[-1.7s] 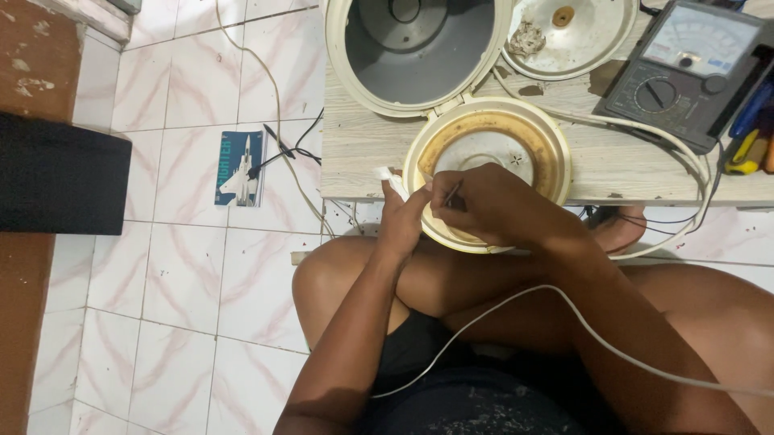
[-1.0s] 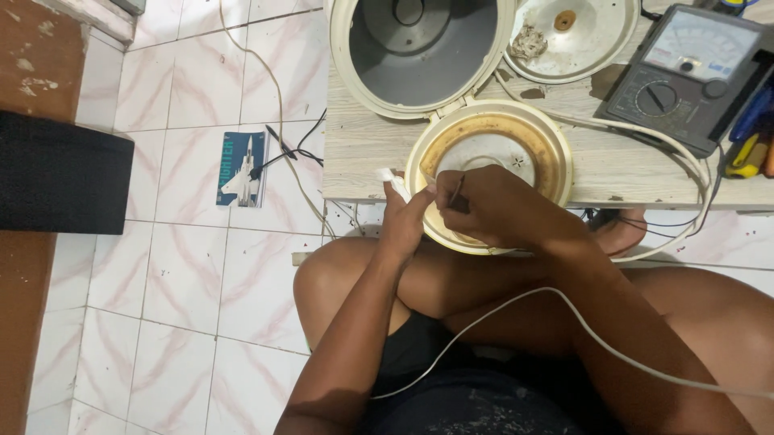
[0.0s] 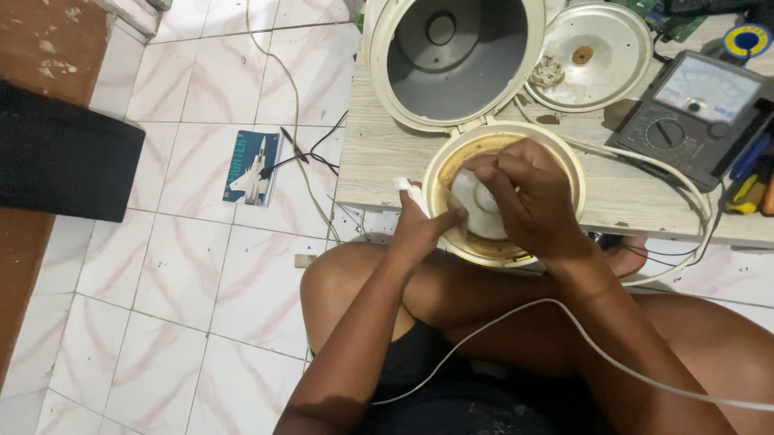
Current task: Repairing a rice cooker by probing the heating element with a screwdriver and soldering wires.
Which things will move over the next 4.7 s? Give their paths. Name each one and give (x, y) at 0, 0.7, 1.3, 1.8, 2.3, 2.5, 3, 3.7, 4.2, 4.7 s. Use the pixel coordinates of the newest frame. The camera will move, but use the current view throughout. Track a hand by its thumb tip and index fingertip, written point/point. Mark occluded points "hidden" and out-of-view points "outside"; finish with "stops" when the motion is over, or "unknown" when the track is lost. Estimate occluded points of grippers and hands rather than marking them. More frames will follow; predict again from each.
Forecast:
thin metal pick tool: (513, 185) (461, 196) (471, 194) (465, 203) (461, 204) (466, 205) (469, 204) (478, 204) stops
crumpled white tissue: (410, 191) (409, 192) (414, 150) (420, 153) stops
left hand: (473, 207)/(430, 180) (469, 209)/(419, 188) (450, 189)/(410, 152) (452, 189)/(415, 158) (448, 187)/(414, 156) (449, 189)/(417, 157) (446, 188)/(415, 157) (448, 190)/(418, 158) stops
right hand: (478, 167)/(466, 167) (453, 206)/(455, 196) (451, 206)/(457, 196) (455, 209)/(461, 202) (450, 214)/(453, 209) (450, 216)/(454, 209) stops

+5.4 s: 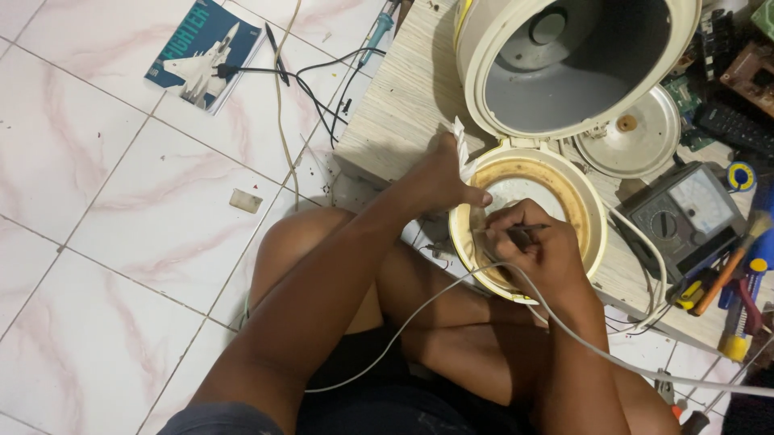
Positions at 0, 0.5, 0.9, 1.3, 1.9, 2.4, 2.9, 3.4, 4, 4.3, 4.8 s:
thin metal pick tool: (520, 228) (517, 228) (518, 227) (508, 228) (511, 230) (522, 221) (557, 224) hidden hidden hidden (608, 289)
crumpled white tissue: (461, 145) (460, 145) (459, 141) (461, 145) (460, 142) (446, 135) (448, 187) (451, 221) (453, 225) (453, 227) (455, 231)
orange-handled paintbrush: (730, 267) (730, 267) (730, 267) (730, 267) (730, 267) (730, 267) (730, 267) (730, 267) (730, 267) (732, 260) (758, 254)
left hand: (490, 198)/(454, 147) (489, 199)/(455, 150) (488, 198)/(455, 148) (486, 199)/(456, 151) (487, 198)/(455, 146) (485, 163)/(434, 125) (467, 188)/(477, 180) (475, 219)/(487, 210) (478, 217)/(488, 207) (469, 213)/(486, 204) (473, 234)/(485, 221)
right hand: (489, 236)/(496, 232) (492, 239)/(498, 233) (489, 238)/(498, 233) (480, 232)/(484, 229) (482, 233)/(486, 231) (490, 229)/(488, 216) (517, 214)/(511, 207) (583, 207)/(575, 198) (605, 248)/(611, 258) (736, 253)/(729, 266) (754, 271)/(768, 273)

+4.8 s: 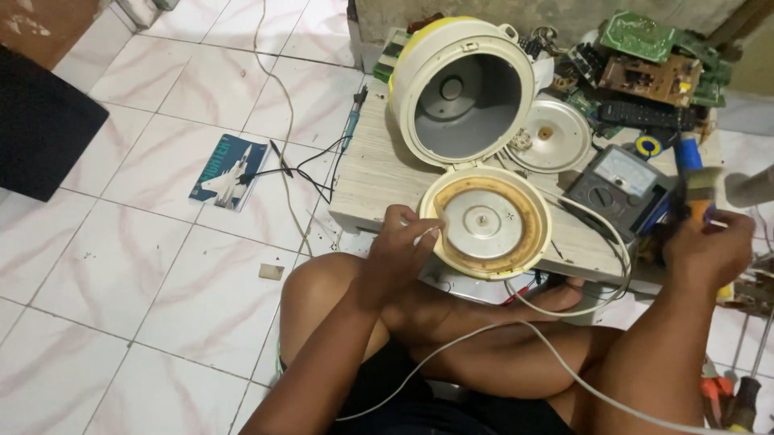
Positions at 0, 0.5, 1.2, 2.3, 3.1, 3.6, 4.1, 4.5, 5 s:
crumpled white tissue: (421, 237) (424, 250) hidden hidden (418, 225) (424, 222) (425, 230) (429, 226) (435, 226)
orange-handled paintbrush: (699, 203) (622, 184) (451, 179) (441, 195) (507, 219) (506, 204) (520, 220) (491, 217) (556, 209)
left hand: (434, 234)/(442, 224) (453, 255)/(445, 231) (459, 276)/(457, 242) (459, 270)/(456, 253) (439, 225)/(428, 208) (449, 217)/(440, 201) (443, 221)/(439, 204) (445, 220)/(443, 203) (452, 221)/(445, 198)
right hand: (704, 218)/(716, 217) (608, 212)/(626, 181) (436, 192)/(443, 191) (425, 199)/(430, 199) (488, 223)/(486, 225) (479, 199)/(486, 209) (496, 217)/(494, 219) (479, 213)/(480, 212) (542, 216)/(537, 217)

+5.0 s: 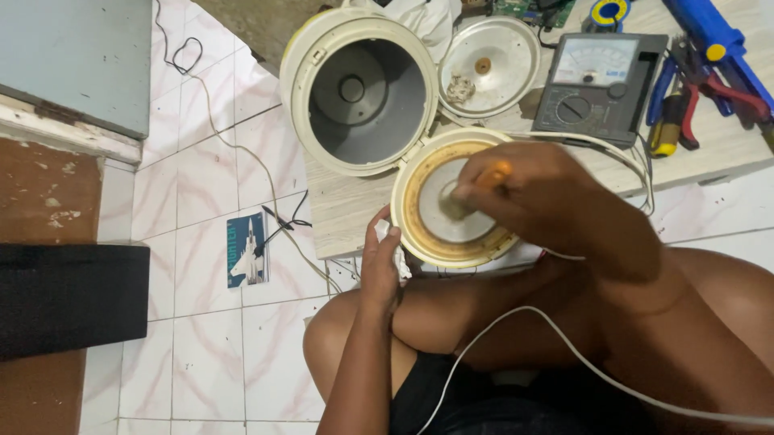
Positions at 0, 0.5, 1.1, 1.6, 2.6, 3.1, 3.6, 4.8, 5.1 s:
crumpled white tissue: (392, 244) (392, 247) (380, 247) (418, 239) (429, 203) (436, 196) (358, 196) hidden hidden
orange-handled paintbrush: (479, 185) (445, 215) (451, 196) (491, 183) (440, 239) (439, 250) (429, 234) (418, 236) (421, 237)
left hand: (401, 234)/(393, 208) (407, 238)/(388, 207) (404, 236)/(405, 233) (417, 245)/(422, 241) (430, 223)/(439, 198) (442, 215)/(448, 190) (377, 200)/(378, 180) (471, 299)/(451, 258) (472, 301)/(451, 255)
right hand: (465, 203)/(466, 203) (436, 217)/(441, 209) (437, 205)/(426, 198) (466, 196)/(462, 186) (431, 247)/(423, 236) (426, 259)/(426, 252) (417, 240)/(415, 229) (407, 233)/(410, 230) (413, 236)/(419, 234)

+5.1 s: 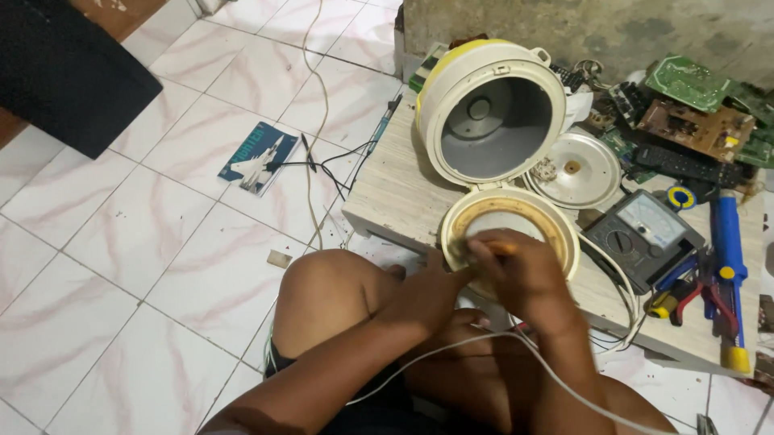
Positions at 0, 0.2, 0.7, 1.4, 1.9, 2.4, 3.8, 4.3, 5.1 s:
crumpled white tissue: hidden hidden hidden (467, 254) (475, 261) (481, 262) (462, 259) (457, 256) (460, 266)
orange-handled paintbrush: (486, 247) (488, 240) (503, 252) (509, 270) (520, 278) (648, 272) (686, 273) stops
cream and yellow rice cooker with hinged lid: (493, 173) (493, 173) (493, 173) (493, 173) (491, 178) (486, 174) (481, 172) stops
left hand: (482, 321)/(483, 277) (482, 321)/(485, 274) (489, 332)/(494, 283) (465, 262)/(476, 259) (472, 265)/(483, 261) (471, 259)/(483, 259) (462, 263)/(475, 258) (449, 263)/(469, 257) (468, 274)/(479, 277)
right hand: (473, 242)/(474, 244) (468, 235)/(469, 232) (483, 248)/(485, 253) (502, 271)/(508, 282) (509, 278)/(504, 282) (626, 258)/(610, 273) (548, 275)/(557, 257) (547, 265)/(555, 265) (542, 257)/(559, 252)

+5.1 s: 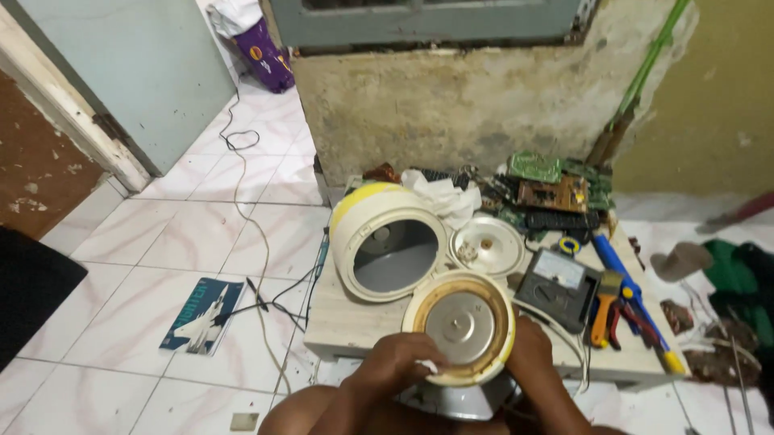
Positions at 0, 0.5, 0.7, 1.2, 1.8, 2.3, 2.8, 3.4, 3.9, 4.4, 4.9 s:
thin metal pick tool: hidden hidden (535, 313) (521, 317) (516, 337) (503, 336) (492, 338) (493, 341) (492, 345) (499, 335) (502, 333)
crumpled white tissue: (427, 365) (432, 367) (443, 368) (460, 356) (449, 371) (455, 374) (452, 391) (447, 403) (447, 402) (450, 397) (444, 391)
cream and yellow rice cooker with hinged lid: (417, 275) (422, 275) (422, 273) (415, 264) (408, 281) (405, 273) (403, 271) (401, 270) stops
left hand: (436, 370)/(446, 370) (442, 374)/(451, 366) (448, 374)/(455, 368) (467, 358)/(464, 346) (455, 373)/(451, 366) (455, 376)/(454, 373) (454, 402)/(448, 390) (442, 411)/(442, 393) (442, 410)/(441, 391) (444, 397)/(441, 383) (452, 381)/(441, 381)
right hand: (494, 330)/(506, 321) (511, 333)/(520, 329) (542, 312)/(543, 304) (522, 321)/(515, 313) (511, 330)/(512, 332) (501, 339)/(507, 331) (483, 348)/(487, 339) (485, 353)/(486, 345) (480, 355)/(479, 353) (492, 343)/(493, 334) (495, 341)/(496, 335)

